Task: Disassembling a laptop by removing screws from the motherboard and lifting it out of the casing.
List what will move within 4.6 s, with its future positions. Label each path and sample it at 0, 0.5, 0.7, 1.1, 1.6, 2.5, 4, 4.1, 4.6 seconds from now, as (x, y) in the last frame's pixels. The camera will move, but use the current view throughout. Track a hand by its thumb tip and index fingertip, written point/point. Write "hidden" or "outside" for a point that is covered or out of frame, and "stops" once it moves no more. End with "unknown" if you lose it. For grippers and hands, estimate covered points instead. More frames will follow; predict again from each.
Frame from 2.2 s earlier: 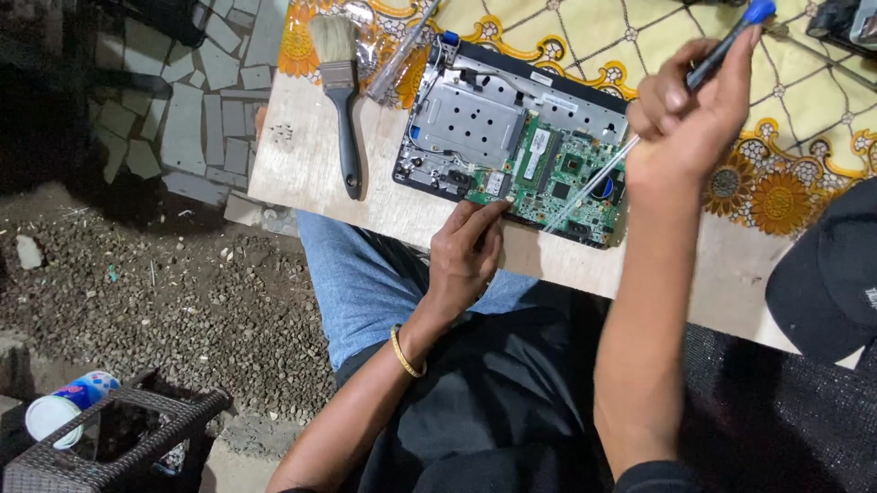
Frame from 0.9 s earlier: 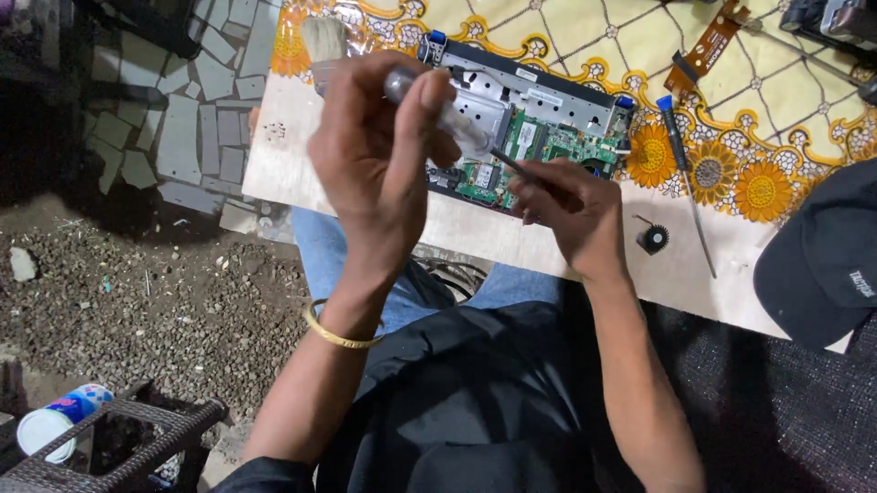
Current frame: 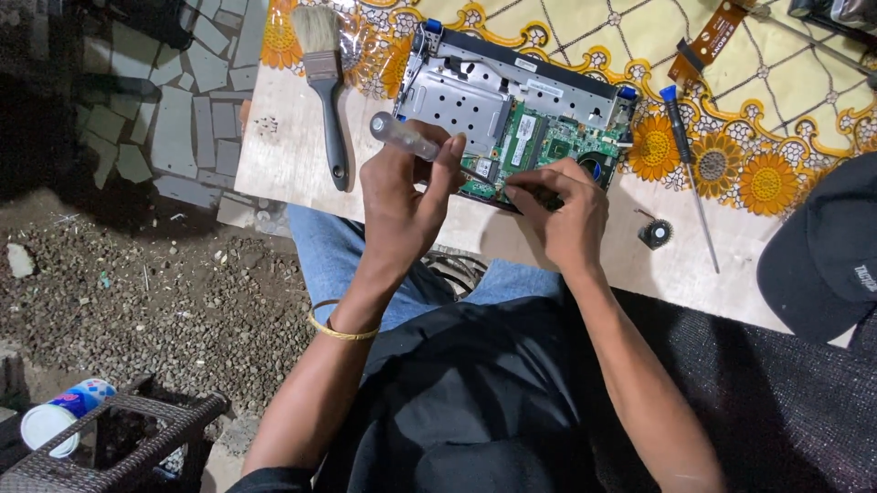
clear-handled screwdriver: (441, 156) (459, 146) (457, 158) (450, 166) (455, 174) (476, 140) (466, 97) (458, 97) (456, 103)
left hand: (457, 141)/(462, 149) (474, 132)/(470, 150) (477, 141)/(473, 159) (473, 148)/(470, 163) (477, 164)/(479, 171) (500, 145)/(493, 153) (473, 49)/(472, 77) (457, 47)/(463, 80) (469, 77)/(468, 98)

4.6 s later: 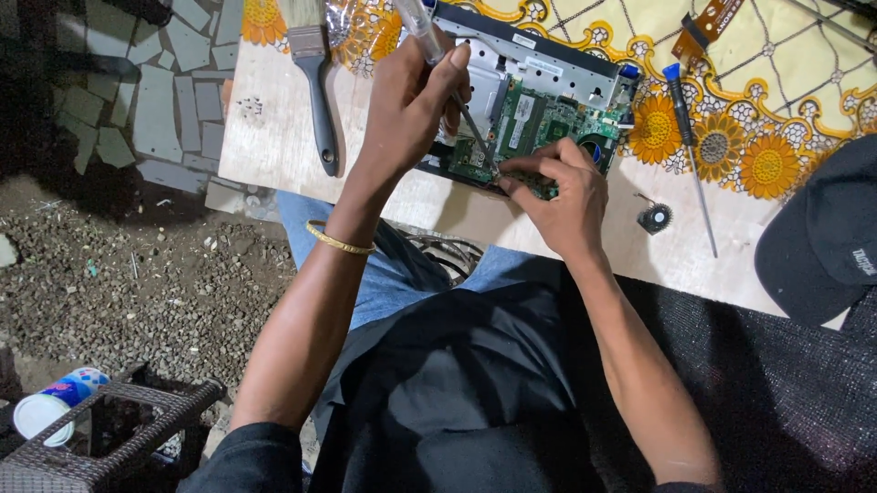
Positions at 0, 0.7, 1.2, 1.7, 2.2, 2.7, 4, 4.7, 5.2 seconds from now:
clear-handled screwdriver: (449, 82) (433, 117) (452, 176) (429, 164) (392, 137) (344, 146) (313, 108) (366, 44) (366, 44)
left hand: (463, 54)/(461, 77) (455, 108)/(454, 118) (475, 156)/(471, 166) (441, 143)/(448, 152) (415, 118)/(426, 130) (356, 121)/(374, 128) (345, 119)/(326, 99) (365, 122)/(357, 91) (435, 160)/(425, 142)
right hand: (503, 178)/(504, 165) (500, 177)/(507, 165) (503, 181)/(505, 167) (503, 177)/(503, 166) (503, 173)/(503, 165) (508, 180)/(508, 171) (493, 204)/(514, 200) (626, 234)/(634, 231) (649, 237)/(650, 236)

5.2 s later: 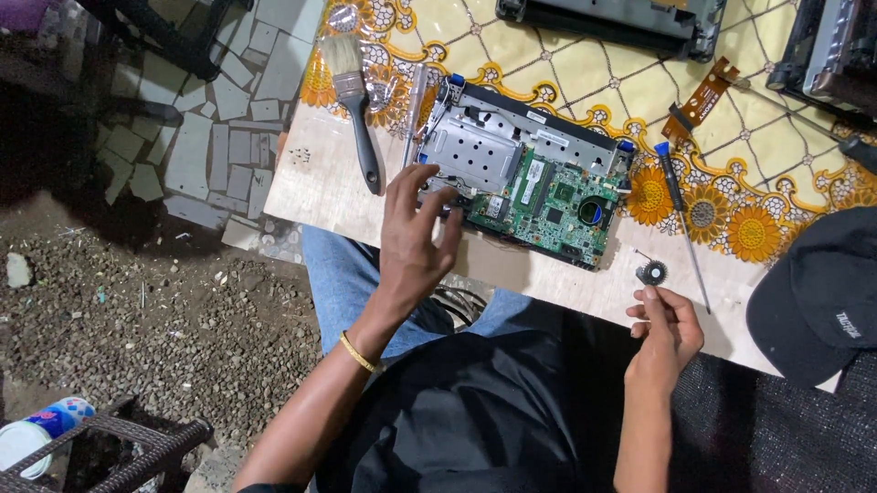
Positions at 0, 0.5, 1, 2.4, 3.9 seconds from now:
thin antenna wires: (422, 157) hidden hidden (445, 172) (449, 149)
left hand: (460, 209)/(453, 194) (472, 151)/(466, 153) (469, 189)/(472, 183) (440, 179)/(437, 178) (460, 189)/(455, 184)
right hand: (649, 291)/(650, 290) (643, 287)/(649, 288) (639, 286)/(645, 288) (638, 285)/(645, 287) (590, 228)/(592, 228)

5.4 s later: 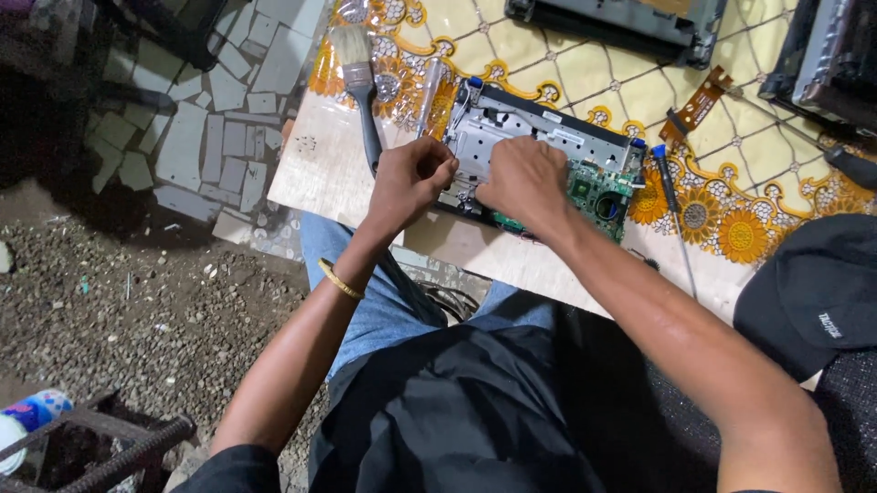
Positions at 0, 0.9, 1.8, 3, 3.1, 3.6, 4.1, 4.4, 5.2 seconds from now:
thin antenna wires: (454, 162) (469, 129) (454, 161) (437, 215) stops
left hand: (452, 165)/(454, 164) (466, 133)/(473, 135) (449, 191)/(464, 167) (408, 187)/(400, 187) (408, 184)/(401, 185) (398, 179)/(396, 180) (401, 179)/(397, 183) (400, 176)/(396, 184) (452, 196)/(459, 180)
right hand: (495, 186)/(508, 192) (509, 126)/(521, 115) (663, 208)/(658, 206) (658, 206)/(670, 199) (638, 180)/(658, 169) (679, 164)/(687, 151) (618, 191)/(636, 173) stops

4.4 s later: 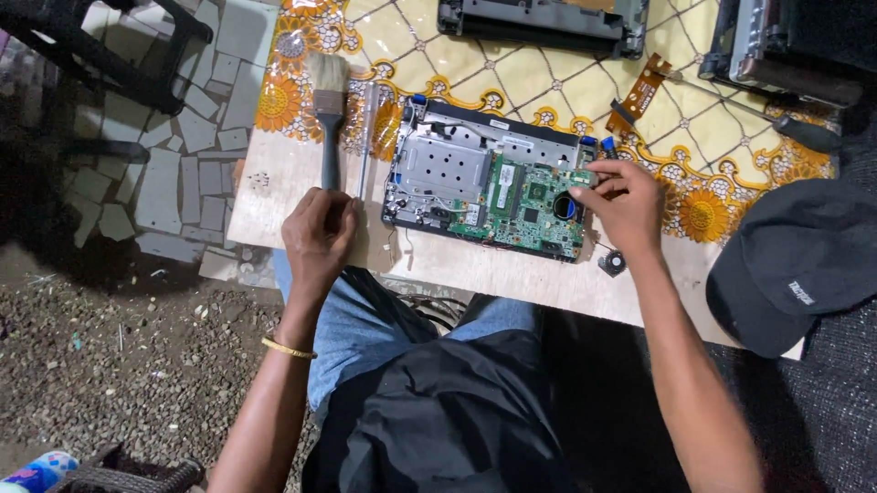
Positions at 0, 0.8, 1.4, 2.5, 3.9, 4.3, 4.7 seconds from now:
blue-capped black screwdriver: (614, 157) (614, 157) (614, 157) (708, 212) (594, 212) (609, 208) (624, 203)
left hand: (354, 202)/(351, 210) (408, 214)/(413, 198) (434, 222)/(444, 206) (440, 219)/(439, 205) (663, 236)/(650, 162) (674, 200)/(679, 219) (660, 202)/(644, 212)
right hand: (570, 193)/(590, 168) (573, 187)/(595, 164) (605, 191)/(616, 182) (647, 240)/(650, 241) (569, 230)/(592, 260) (584, 236)/(602, 250) (604, 247)/(622, 243)

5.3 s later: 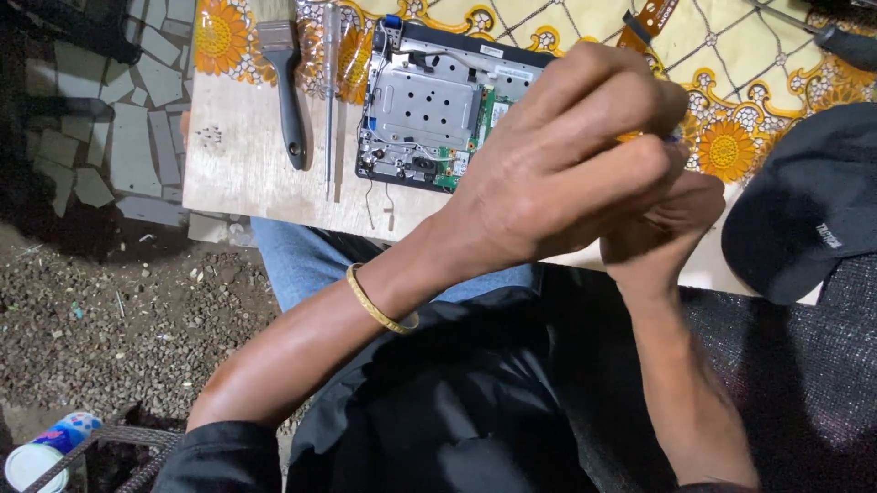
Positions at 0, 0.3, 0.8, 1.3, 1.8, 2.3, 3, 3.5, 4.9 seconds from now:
blue-capped black screwdriver: (671, 140) hidden hidden hidden (669, 215) hidden hidden (674, 165) hidden
left hand: (676, 167)/(655, 155) (683, 186)/(665, 179) (683, 215)/(709, 200) (654, 197)/(669, 207) (666, 225)/(719, 183) (654, 214)/(656, 222) (669, 100)/(710, 119) (684, 141)/(698, 158) (675, 154)/(698, 177)
right hand: (615, 201)/(616, 195) (622, 233)/(613, 187) (652, 199)/(636, 224) (617, 209)/(621, 206) (601, 179)/(603, 175) (595, 204)/(595, 202) (599, 201)/(599, 200) (597, 200)/(595, 199) (612, 194)/(608, 196)

